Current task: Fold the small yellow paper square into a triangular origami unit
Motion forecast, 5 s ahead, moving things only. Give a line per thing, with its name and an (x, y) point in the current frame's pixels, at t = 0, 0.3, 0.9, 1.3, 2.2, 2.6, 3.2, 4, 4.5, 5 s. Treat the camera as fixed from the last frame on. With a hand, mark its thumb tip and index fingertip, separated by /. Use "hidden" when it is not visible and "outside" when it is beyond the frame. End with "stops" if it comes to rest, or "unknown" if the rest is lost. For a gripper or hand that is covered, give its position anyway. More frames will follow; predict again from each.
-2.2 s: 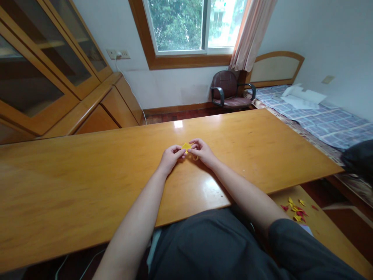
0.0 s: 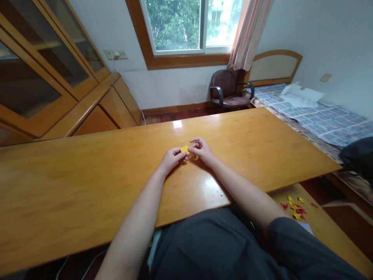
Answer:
left hand: (188, 154)/(187, 156) (187, 153)/(186, 155) (188, 153)/(187, 156) (187, 153)/(186, 155) (186, 150)/(184, 154) (186, 150)/(185, 154) (185, 150)/(183, 153) (183, 151)/(182, 144) stops

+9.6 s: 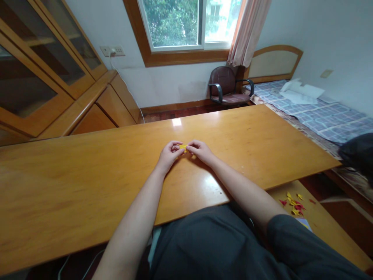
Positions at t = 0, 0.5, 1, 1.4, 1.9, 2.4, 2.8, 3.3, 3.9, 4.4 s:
left hand: (185, 150)/(182, 145) (185, 151)/(182, 148) (187, 151)/(183, 150) (187, 151)/(184, 153) (187, 151)/(184, 153) (186, 149)/(185, 152) (188, 152)/(186, 154) stops

